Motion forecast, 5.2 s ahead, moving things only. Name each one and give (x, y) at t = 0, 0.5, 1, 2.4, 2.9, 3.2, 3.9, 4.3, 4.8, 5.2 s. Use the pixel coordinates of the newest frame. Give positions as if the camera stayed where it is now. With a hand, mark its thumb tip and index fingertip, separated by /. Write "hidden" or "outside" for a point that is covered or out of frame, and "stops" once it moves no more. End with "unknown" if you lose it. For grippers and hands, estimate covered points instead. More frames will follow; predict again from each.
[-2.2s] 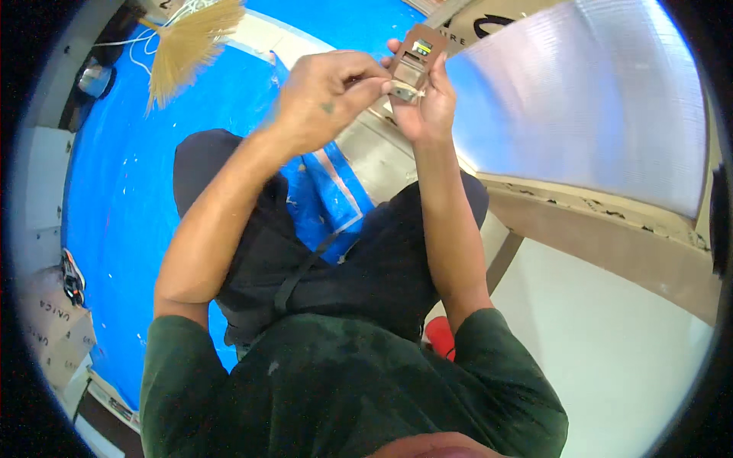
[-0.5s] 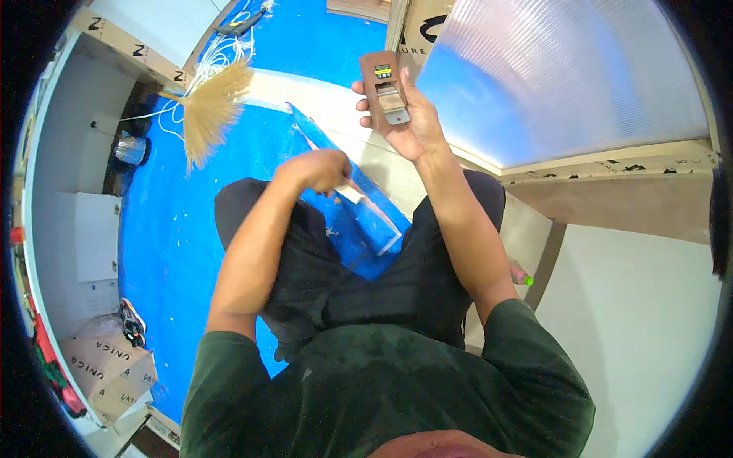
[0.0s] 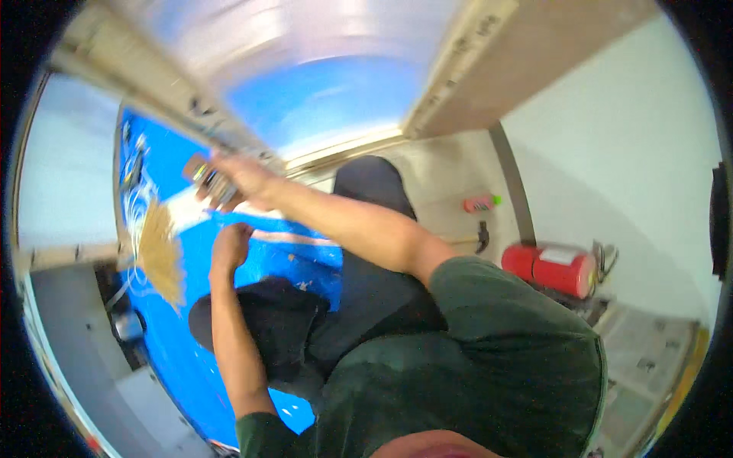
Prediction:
small wooden hand plane: (212, 182) (203, 225) (224, 200) (293, 250) (349, 190) (350, 187) (336, 173) (310, 194) (297, 185) (279, 140)
left hand: (256, 227)/(250, 227) (228, 239)/(227, 230) (168, 210)/(171, 188) (280, 224)/(275, 189) (297, 179)/(295, 158) (286, 181)/(276, 159) (266, 170)/(263, 167) (208, 160)/(223, 168) (231, 164)/(233, 173) (203, 161)/(205, 168)
right hand: (213, 149)/(197, 175) (175, 221)/(172, 230) (221, 175)/(209, 193) (290, 258)/(280, 241) (339, 199)/(337, 186) (334, 191)/(338, 176) (329, 171)/(334, 154) (301, 201)/(310, 179) (282, 199)/(296, 166) (267, 153)/(278, 133)

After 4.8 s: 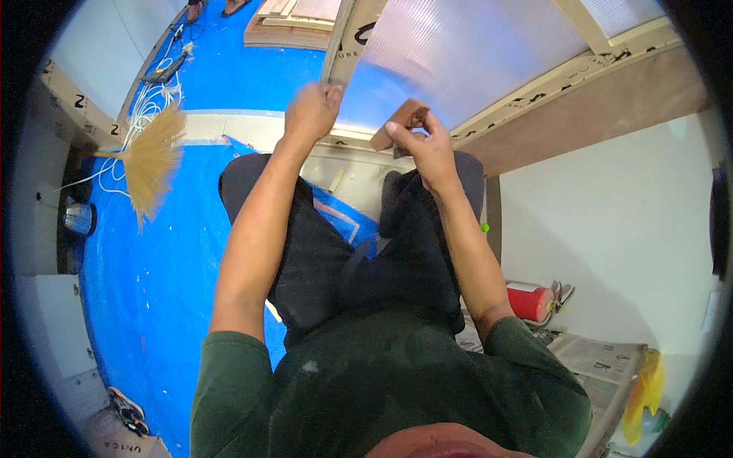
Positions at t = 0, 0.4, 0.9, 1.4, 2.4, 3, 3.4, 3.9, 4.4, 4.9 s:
small wooden hand plane: (400, 125) (369, 97) (360, 102) (348, 109) (471, 54) (500, 32) outside outside outside outside
left hand: (339, 88)/(327, 98) (313, 73)/(304, 81) (348, 29)/(340, 5) (345, 24)/(344, 11) (379, 35)/(368, 4) (464, 40)/(494, 14) outside outside outside outside
right hand: (390, 126)/(399, 114) (357, 101)/(368, 93) (346, 107)/(363, 99) (335, 112)/(350, 106) (472, 45)/(468, 48) (505, 20)/(487, 20) (535, 50)/(547, 42) (585, 49)/(608, 31) (593, 49)/(627, 51) (628, 40)/(660, 60)

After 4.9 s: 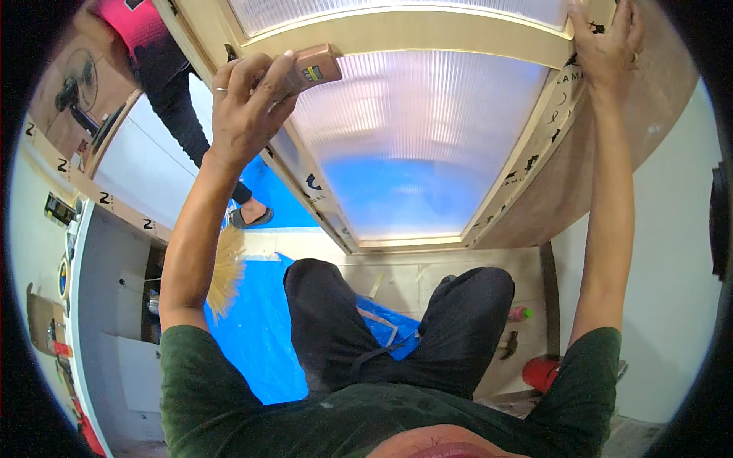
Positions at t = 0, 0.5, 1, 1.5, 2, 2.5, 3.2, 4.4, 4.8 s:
small wooden hand plane: (301, 72) (371, 57) (502, 59) (540, 142) (260, 94) (302, 67) (476, 59) (283, 82) (336, 64)
left hand: (287, 93)/(295, 54) (343, 77)/(368, 36) (475, 72)/(508, 43) (510, 140)/(542, 122) (258, 109)/(251, 74) (293, 87)/(294, 49) (447, 70)/(478, 41) (278, 99)/(273, 63) (320, 83)/(337, 41)

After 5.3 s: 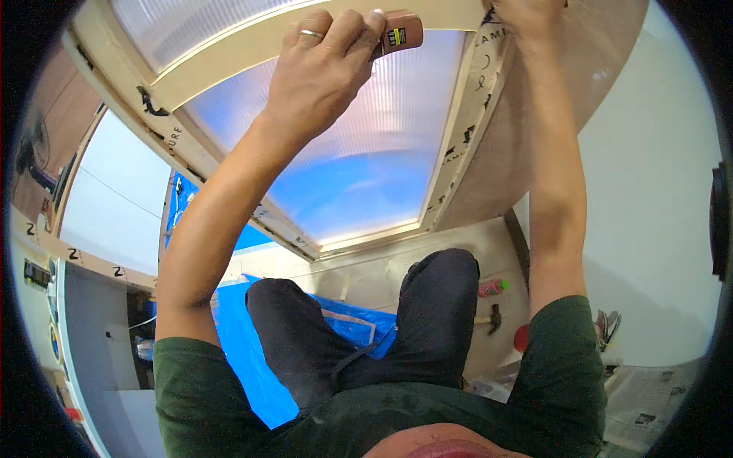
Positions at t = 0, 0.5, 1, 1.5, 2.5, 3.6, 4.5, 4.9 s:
small wooden hand plane: (383, 35) (461, 55) (196, 119) (232, 82) (419, 36) (191, 111) (307, 52) (365, 38)
left hand: (361, 59)/(382, 19) (443, 69)/(469, 45) (200, 135)/(187, 103) (223, 106)/(219, 65) (399, 46)/(417, 17) (194, 124)/(180, 93) (294, 73)/(307, 27) (346, 53)/(368, 20)

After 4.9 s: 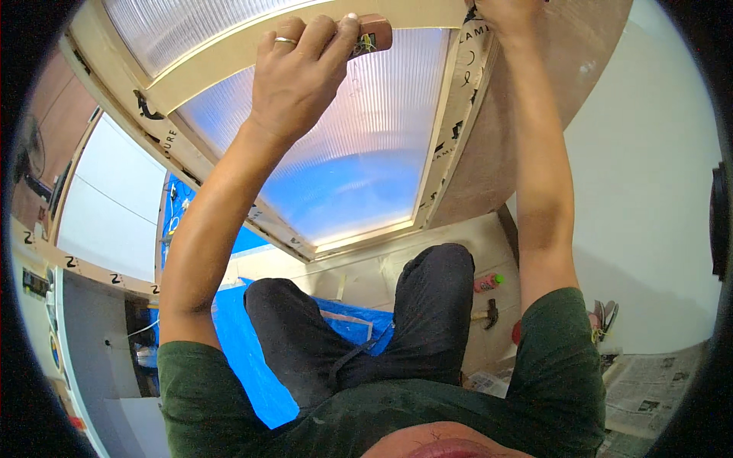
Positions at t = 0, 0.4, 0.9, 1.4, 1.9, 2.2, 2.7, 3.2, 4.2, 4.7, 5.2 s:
small wooden hand plane: (354, 39) (428, 35) (472, 120) (332, 220) (342, 219) (342, 218) (320, 206) (327, 221) (300, 203) (313, 202) (320, 197)
left hand: (336, 54)/(356, 21) (409, 46)/(425, 19) (454, 120)/(475, 105) (336, 234)/(332, 209) (340, 233)/(338, 209) (342, 233)/(338, 207) (307, 206)/(329, 192) (333, 237)/(307, 188) (305, 213)/(295, 198) (317, 209)/(310, 195) (323, 209)/(314, 185)
right hand: outside outside outside (377, 43)/(375, 52) (382, 27)/(383, 38) (387, 33)/(383, 37) (316, 142)/(318, 133) (333, 233)/(321, 209) (384, 179)/(396, 147) (308, 109)/(307, 52) (425, 74)/(461, 40)

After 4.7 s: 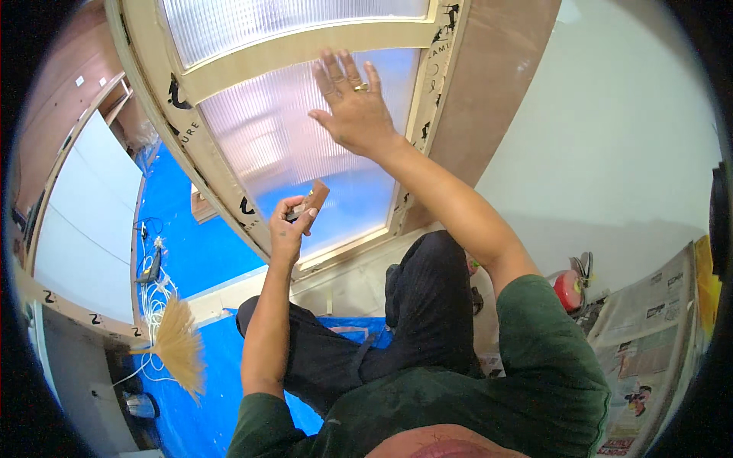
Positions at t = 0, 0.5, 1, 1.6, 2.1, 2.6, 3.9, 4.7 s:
small wooden hand plane: (309, 205) (315, 200) (274, 116) (248, 92) (262, 83) (292, 70) (387, 51) (437, 131)
left hand: (314, 211)/(305, 201) (320, 209)/(307, 192) (271, 134)/(264, 101) (243, 108)/(243, 76) (255, 102)/(261, 68) (280, 85)/(293, 53) (367, 62)/(390, 36) (421, 139)/(432, 124)
right hand: (313, 115)/(317, 66) (400, 86)/(426, 58) (416, 125)/(436, 105) (418, 126)/(435, 105) (417, 126)/(433, 106) (417, 126)/(432, 106) (418, 125)/(431, 109) (442, 124)/(446, 111)

